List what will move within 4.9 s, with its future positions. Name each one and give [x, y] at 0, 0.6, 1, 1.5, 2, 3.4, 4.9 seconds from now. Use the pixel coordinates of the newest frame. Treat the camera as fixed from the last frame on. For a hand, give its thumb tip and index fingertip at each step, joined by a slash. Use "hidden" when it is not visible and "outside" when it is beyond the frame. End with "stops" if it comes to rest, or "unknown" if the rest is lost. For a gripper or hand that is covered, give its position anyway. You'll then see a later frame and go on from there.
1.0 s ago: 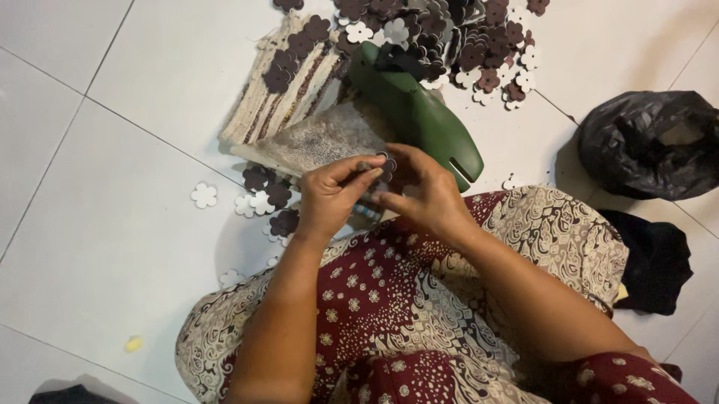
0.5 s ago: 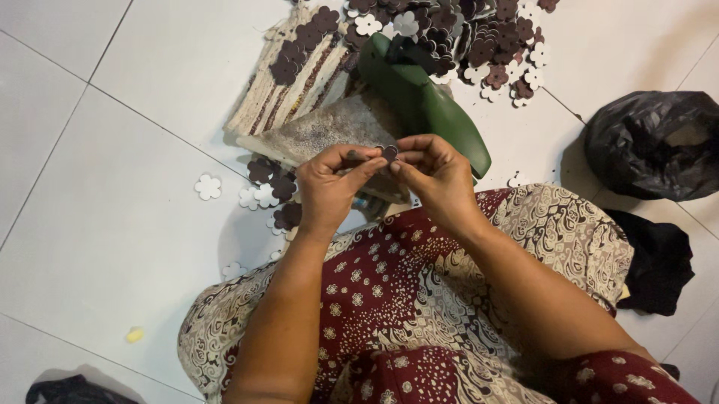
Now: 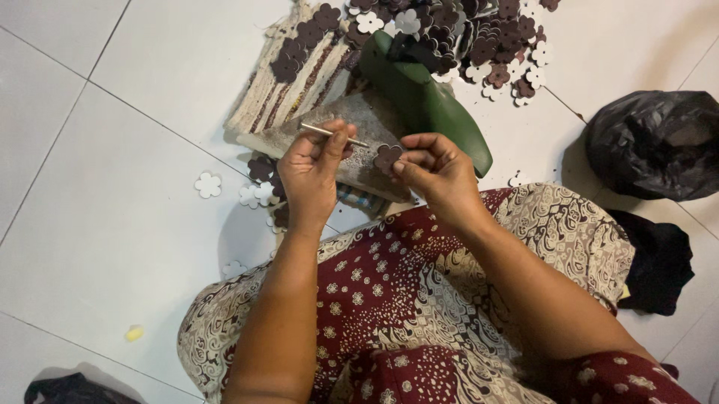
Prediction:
green plastic shoe last: [427, 102] [427, 102] [427, 102] [427, 102] [427, 102] [422, 106] [437, 167]
thin metal hole punch: [334, 135] [269, 115] [276, 116] [314, 120] [364, 144] [389, 164] hidden
left hand: [342, 137]/[342, 128] [277, 114]/[271, 96] [283, 116]/[280, 98] [322, 123]/[321, 105] [376, 154]/[378, 136] [397, 169]/[398, 158] [383, 172]/[392, 149]
right hand: [400, 166]/[403, 145] [354, 194]/[351, 177] [299, 227]/[293, 205] [385, 184]/[384, 172] [430, 159]/[442, 131] [431, 164]/[465, 106] [450, 252]/[480, 167]

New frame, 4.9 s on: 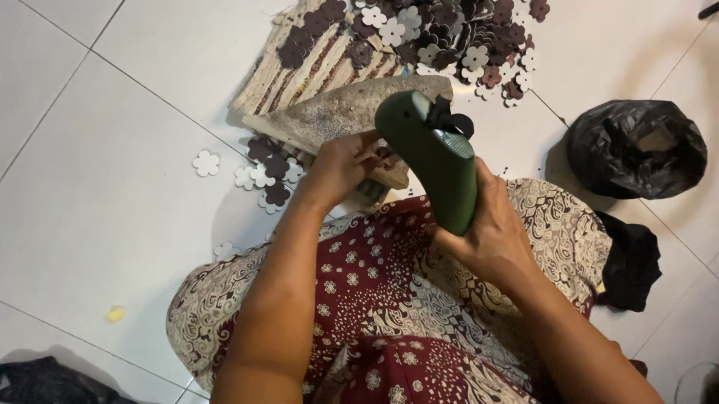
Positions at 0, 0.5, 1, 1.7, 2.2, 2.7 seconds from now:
green plastic shoe last: [434, 157] [468, 152] [439, 170] [450, 158] [436, 159] [426, 75]
thin metal hole punch: hidden [403, 155] hidden hidden hidden [371, 131]
left hand: [381, 163]/[390, 142] [400, 162]/[406, 151] [400, 165]/[406, 155] [393, 164]/[411, 149] [404, 158]/[409, 150] [386, 137]/[387, 120]
right hand: [443, 239]/[474, 160] [459, 249]/[504, 161] [450, 252]/[484, 174] [457, 248]/[495, 168] [454, 236]/[483, 165] [428, 146]/[453, 89]

